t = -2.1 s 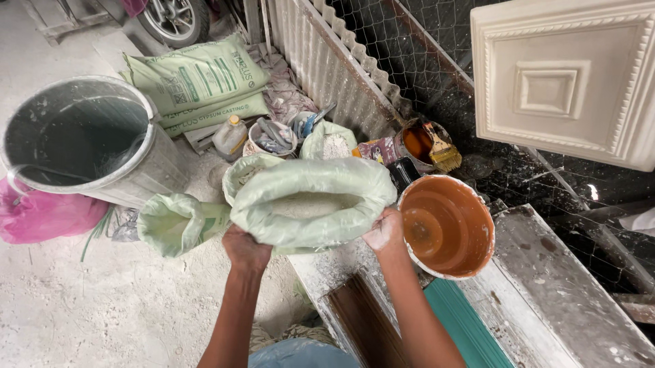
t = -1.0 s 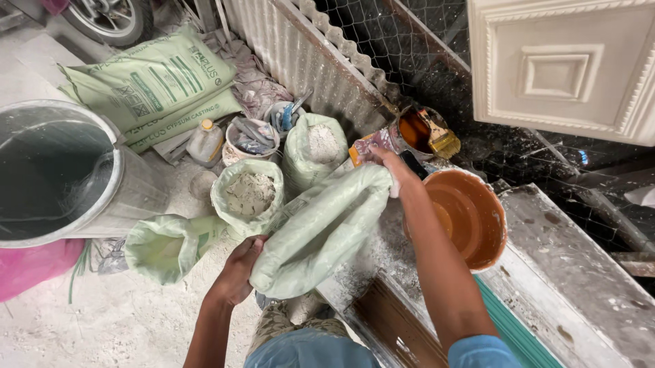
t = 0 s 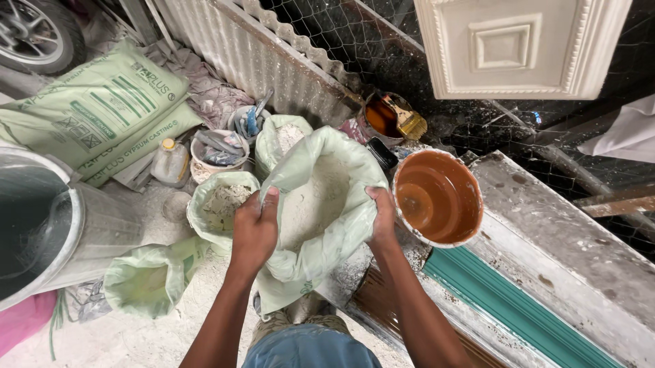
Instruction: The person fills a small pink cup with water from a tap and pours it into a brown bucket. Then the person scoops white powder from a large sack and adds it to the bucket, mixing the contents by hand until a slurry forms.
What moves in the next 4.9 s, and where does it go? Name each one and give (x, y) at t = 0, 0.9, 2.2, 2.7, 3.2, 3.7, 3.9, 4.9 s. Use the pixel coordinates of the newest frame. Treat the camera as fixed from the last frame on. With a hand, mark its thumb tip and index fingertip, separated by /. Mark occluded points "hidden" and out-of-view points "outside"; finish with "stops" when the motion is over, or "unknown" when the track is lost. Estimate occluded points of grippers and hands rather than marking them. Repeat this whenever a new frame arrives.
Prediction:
pale green sack of white powder: (317, 213) (316, 224) (312, 232) (312, 226) (316, 231) stops
left hand: (273, 192)/(278, 198) (262, 216)/(264, 221) (264, 221)/(266, 227) (271, 221)/(272, 226) (272, 214)/(272, 216) stops
right hand: (373, 192)/(366, 183) (312, 217)/(307, 207) (287, 164)/(288, 152) (282, 208)/(287, 197) (286, 260)/(291, 267) (298, 210)/(287, 220) (294, 224)/(307, 220) (296, 237)/(318, 203)

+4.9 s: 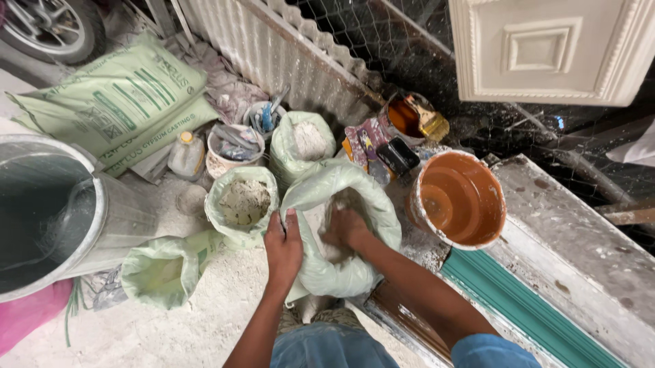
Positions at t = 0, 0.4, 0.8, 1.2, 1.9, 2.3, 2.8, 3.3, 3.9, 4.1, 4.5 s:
brown bucket: (460, 200) (460, 200) (460, 200) (460, 200) (460, 200) (460, 200) (452, 199) (437, 208) (422, 214) (423, 217) (429, 212)
left hand: (292, 210)/(289, 214) (295, 213)/(283, 212) (305, 226)/(285, 211) (306, 222)/(284, 206) (283, 224)/(261, 211) (385, 248)/(379, 236) (429, 226)/(419, 228) (405, 236)/(399, 235) (383, 240)/(377, 244) (389, 242)/(377, 244) (348, 244)/(335, 234)
right hand: (314, 233)/(336, 200) (302, 231)/(300, 224) (287, 222)/(290, 213) (315, 259)/(315, 259) (328, 234)/(329, 228) (432, 191)/(431, 186) (446, 183)/(445, 183) (436, 194)/(438, 195) (443, 194)/(432, 182) (440, 191)/(432, 180) (351, 208)/(342, 204)

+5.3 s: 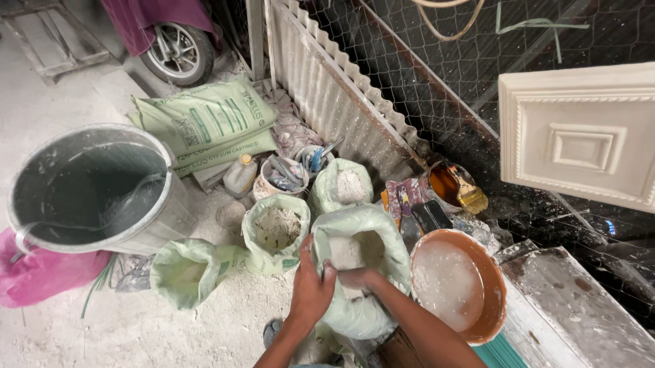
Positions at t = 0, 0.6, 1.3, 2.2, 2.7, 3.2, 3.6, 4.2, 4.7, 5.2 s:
left hand: (329, 264)/(309, 234) (333, 262)/(316, 232) (330, 251)/(309, 229) (330, 250)/(309, 230) (326, 262)/(327, 243) (324, 252)/(325, 234) (321, 243)/(322, 226) (318, 247)/(320, 226) (322, 237)/(319, 222) (334, 256)/(306, 238)
right hand: (322, 276)/(328, 286) (328, 292)/(328, 288) (354, 281)/(346, 258) (431, 270)/(432, 267) (340, 274)/(357, 262) (327, 236)/(326, 227) (319, 282)/(319, 273) (348, 257)/(336, 255) (470, 267)/(452, 264) (431, 276)/(432, 260)

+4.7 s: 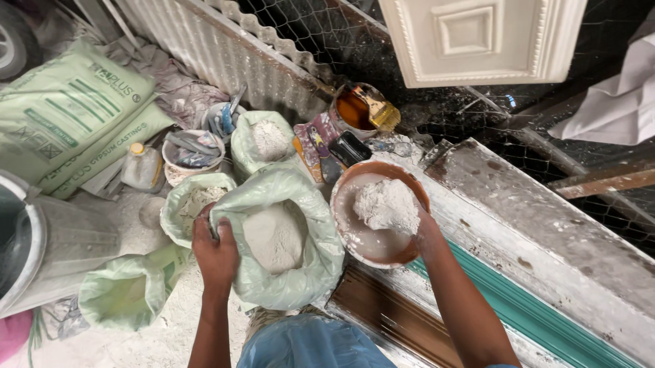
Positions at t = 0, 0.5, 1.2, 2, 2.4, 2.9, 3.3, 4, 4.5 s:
pale green sack of white powder: (278, 236) (279, 238) (287, 224) (281, 230) (278, 232) (280, 232) (280, 233) stops
left hand: (224, 221)/(215, 204) (246, 234)/(208, 226) (262, 251)/(247, 228) (245, 223)/(233, 214) (243, 226)/(228, 218) (240, 217)/(217, 206) (242, 221)/(217, 208) (254, 247)/(236, 232) (250, 243)/(236, 234)
right hand: (391, 186)/(377, 188) (355, 212)/(354, 193) (260, 167)/(260, 148) (257, 265)/(254, 257) (261, 221)/(253, 217) (384, 193)/(368, 192) (398, 185)/(393, 189) (268, 241)/(274, 225) (237, 213)/(240, 206)

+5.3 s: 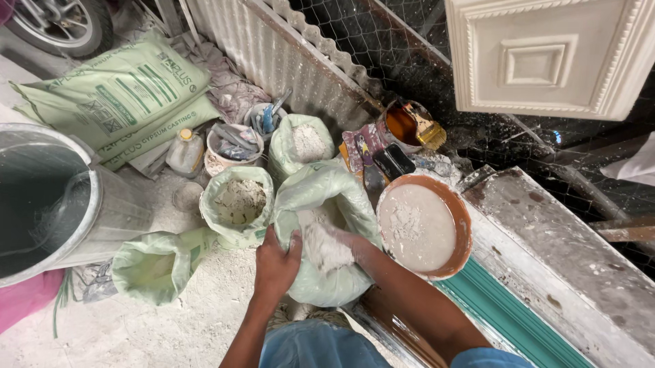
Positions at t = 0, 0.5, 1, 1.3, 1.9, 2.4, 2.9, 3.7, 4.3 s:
left hand: (299, 234)/(282, 228) (293, 212)/(268, 198) (297, 210)/(270, 194) (301, 215)/(275, 195) (298, 239)/(301, 215) (287, 228)/(284, 207) (287, 220)/(285, 200) (286, 212)/(279, 195) (288, 214)/(278, 198)
right hand: (303, 246)/(299, 244) (353, 226)/(341, 227) (444, 199)/(429, 200) (431, 213)/(437, 209) (305, 236)/(304, 223) (291, 224)/(288, 214) (282, 259)/(279, 253) (373, 226)/(360, 226) (430, 219)/(428, 212)

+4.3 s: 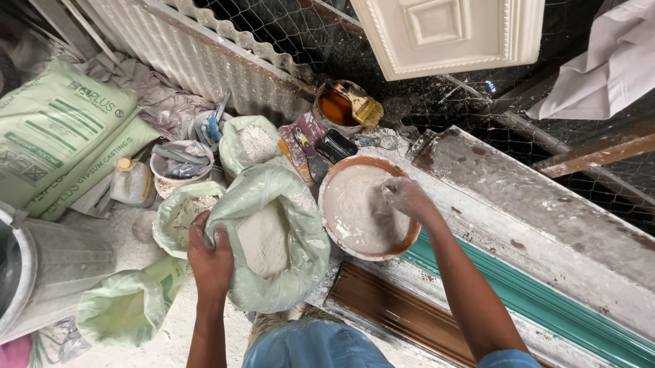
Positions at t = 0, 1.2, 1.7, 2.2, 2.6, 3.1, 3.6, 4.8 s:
left hand: (221, 227)/(207, 213) (231, 237)/(242, 237) (229, 233)/(236, 235) (227, 234)/(235, 238) (220, 232)/(226, 232) (220, 231)/(227, 233) (220, 233)/(228, 232) (233, 245)/(237, 243)
right hand: (379, 194)/(378, 187) (244, 244)/(237, 234) (228, 245)/(224, 232) (258, 238)/(247, 243) (310, 219)/(292, 222) (389, 184)/(382, 189) (387, 198)/(382, 193) (240, 279)/(239, 266)

